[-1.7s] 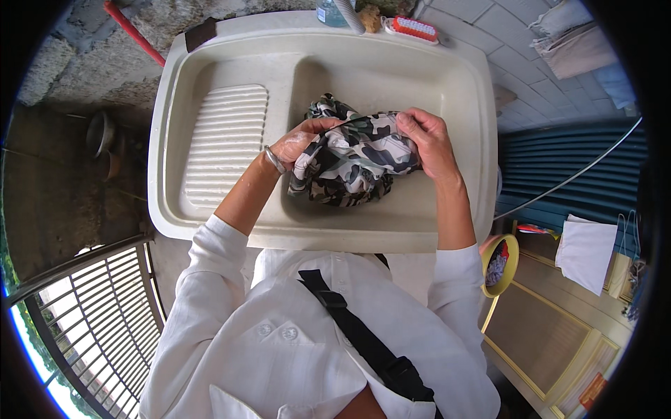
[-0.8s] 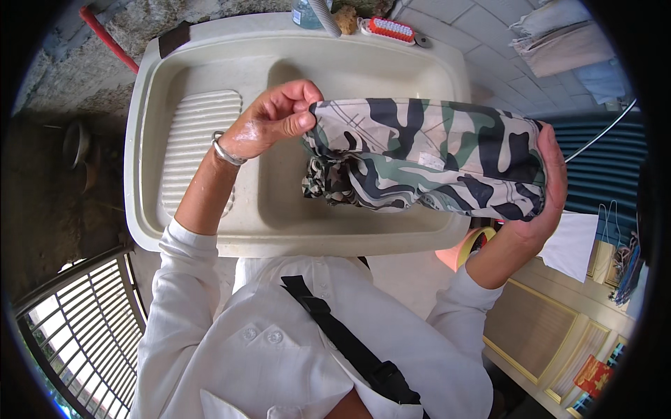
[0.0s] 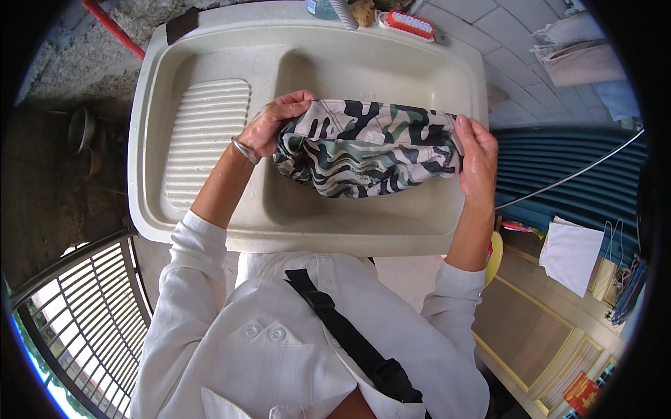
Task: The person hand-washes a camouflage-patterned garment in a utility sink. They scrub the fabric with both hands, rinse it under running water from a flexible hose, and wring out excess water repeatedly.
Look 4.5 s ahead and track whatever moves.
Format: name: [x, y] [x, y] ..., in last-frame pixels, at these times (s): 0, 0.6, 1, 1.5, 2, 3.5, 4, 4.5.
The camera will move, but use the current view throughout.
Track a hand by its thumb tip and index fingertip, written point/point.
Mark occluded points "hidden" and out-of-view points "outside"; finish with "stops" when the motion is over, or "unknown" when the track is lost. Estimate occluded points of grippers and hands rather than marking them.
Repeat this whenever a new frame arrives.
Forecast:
camouflage garment: [367, 148] [363, 148] [357, 144] [369, 148] [349, 157] [358, 159] [367, 152] [356, 158]
left hand: [309, 100]/[313, 103] [327, 119]/[326, 128] [338, 96]/[353, 102] [344, 115]/[352, 128] [335, 124]/[350, 134] [341, 107]/[371, 123] [336, 129]/[345, 135] [340, 119]/[354, 133]
right hand: [460, 117]/[449, 119] [432, 130]/[434, 128] [422, 100]/[417, 104] [341, 105]/[346, 122] [379, 105]/[380, 118] [384, 116]/[351, 112] [317, 150]/[329, 160] [364, 131]/[352, 144]

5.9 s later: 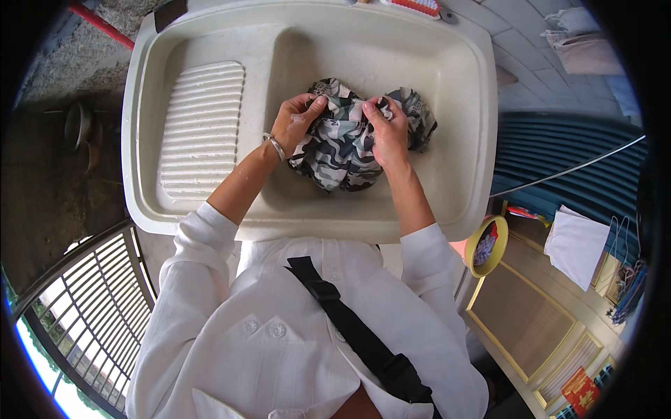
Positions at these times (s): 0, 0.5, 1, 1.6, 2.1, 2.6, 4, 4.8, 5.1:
camouflage garment: [349, 136] [363, 130] [358, 137] [355, 136] [349, 133] [357, 133] [213, 110] [232, 108] [227, 108]
left hand: [321, 96]/[328, 108] [346, 111]/[346, 117] [329, 103]/[330, 110] [324, 97]/[329, 104] [326, 136]/[320, 127] [317, 115]/[312, 96] [224, 125]/[214, 112] [246, 116]/[237, 98] [239, 116]/[230, 98]
right hand: [366, 101]/[368, 105] [333, 98]/[341, 114] [387, 118]/[385, 121] [400, 113]/[392, 116] [360, 174]/[371, 148] [368, 135]/[365, 121] [232, 152]/[254, 121] unknown

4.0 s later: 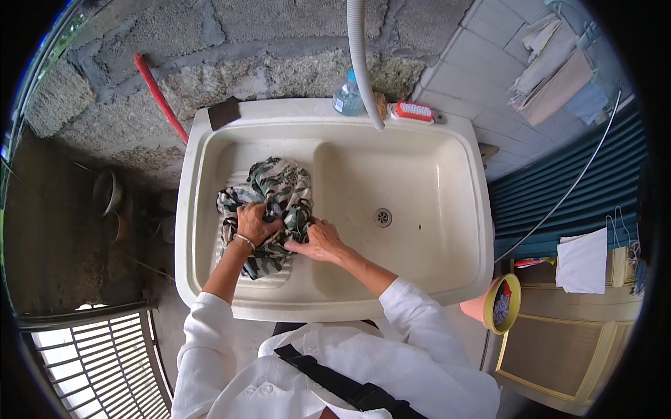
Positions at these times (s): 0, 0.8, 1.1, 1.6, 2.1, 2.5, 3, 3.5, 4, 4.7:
camouflage garment: [269, 209] [282, 209] [278, 209] [279, 210] [281, 210] [277, 211] [267, 231] [280, 206] stops
white corrugated hose: [359, 52] [393, 32] [325, 43] [305, 30] [305, 30] [305, 30] [305, 30] [305, 30] [287, 35] [289, 45]
left hand: [279, 223]/[268, 211] [296, 217]/[285, 201] [291, 216]/[280, 200] [291, 216]/[281, 198] [293, 215]/[281, 197] [291, 215]/[275, 196] [278, 249]/[263, 223] [273, 196]/[265, 189] stops
right hand: [288, 246]/[304, 221] outside outside outside outside [330, 78]/[321, 95] [274, 239]/[276, 221] [287, 138]/[296, 130] outside outside

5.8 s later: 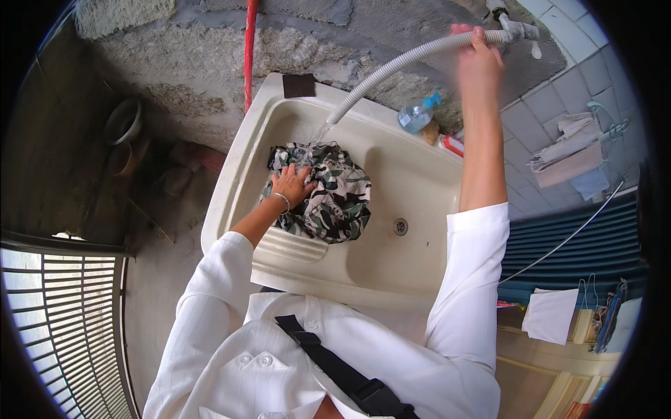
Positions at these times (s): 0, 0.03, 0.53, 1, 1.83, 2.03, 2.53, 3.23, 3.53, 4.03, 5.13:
camouflage garment: [320, 193] [320, 193] [318, 193] [320, 193] [304, 199] [302, 206] [295, 192] [304, 188] [309, 186] [306, 185] [318, 202]
white corrugated hose: [403, 61] [401, 62] [398, 61] [406, 58] [405, 63] [405, 63] [405, 63] [405, 63] [405, 63] [416, 64] [395, 96]
left hand: [315, 185]/[308, 170] [315, 186]/[308, 170] [311, 190]/[304, 175] [310, 190]/[304, 175] [302, 202]/[298, 185] [289, 227]/[284, 210] [284, 184]/[287, 169] [285, 169]/[284, 164] [284, 169]/[284, 163] [284, 172]/[283, 167] [321, 212]/[316, 190]
right hand: [477, 31]/[472, 28] [477, 31]/[472, 28] [477, 30]/[472, 28] [482, 31]/[474, 26] [312, 173]/[318, 164] [293, 223]/[299, 207] [289, 150]/[296, 144] [309, 154]/[307, 143] [492, 55]/[487, 54] [507, 25]/[507, 28] [326, 187]/[328, 176]

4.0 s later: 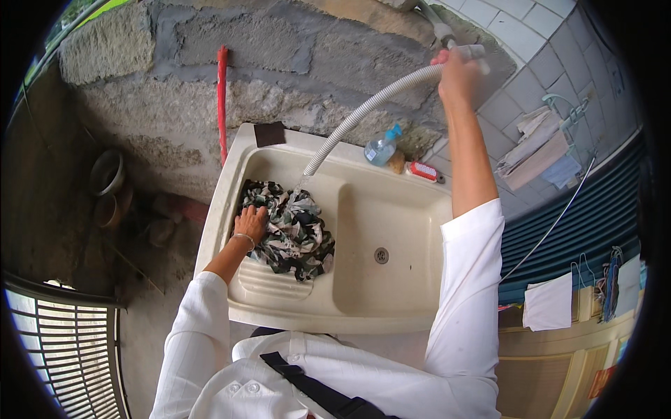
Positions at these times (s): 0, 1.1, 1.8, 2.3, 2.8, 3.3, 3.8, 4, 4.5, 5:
camouflage garment: [285, 228] [298, 243] [306, 236] [299, 246] [304, 243] [293, 238] [294, 259] [292, 266] [289, 238] [288, 256]
white corrugated hose: [372, 103] [355, 136] stops
left hand: [263, 218]/[262, 213] [302, 251]/[294, 232] [296, 229]/[300, 218] [285, 227]/[284, 220] [298, 230]/[290, 208] [290, 208]/[289, 207] [297, 255]/[287, 234] [297, 262]/[290, 260] [302, 225]/[299, 220] [296, 259]/[287, 247]
right hand: [451, 47]/[452, 50] [304, 228]/[305, 218] [304, 207]/[307, 198] [296, 229]/[299, 219] [303, 244]/[300, 232] [309, 192]/[311, 195] [304, 263]/[305, 259] [296, 266]/[300, 264] [316, 188]/[318, 195] [304, 273]/[306, 262]

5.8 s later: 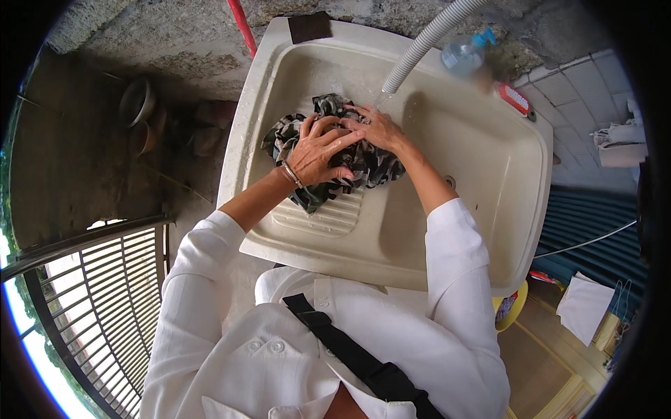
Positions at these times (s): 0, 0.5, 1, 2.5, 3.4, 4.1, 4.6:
camouflage garment: [330, 152] [335, 178] [346, 128] [346, 180] [362, 130] [371, 156] [362, 156]
left hand: [354, 171]/[360, 134] [342, 172]/[342, 167] [357, 130]/[362, 115] [339, 173]/[327, 152] [294, 83]/[287, 69] [297, 90]/[303, 96] [323, 178]/[333, 154]
right hand: [348, 124]/[353, 106] [341, 205]/[344, 181] [384, 87]/[370, 87] [342, 182]/[348, 159] [424, 118]/[434, 117] [473, 164]/[461, 141] [379, 175]/[386, 148]

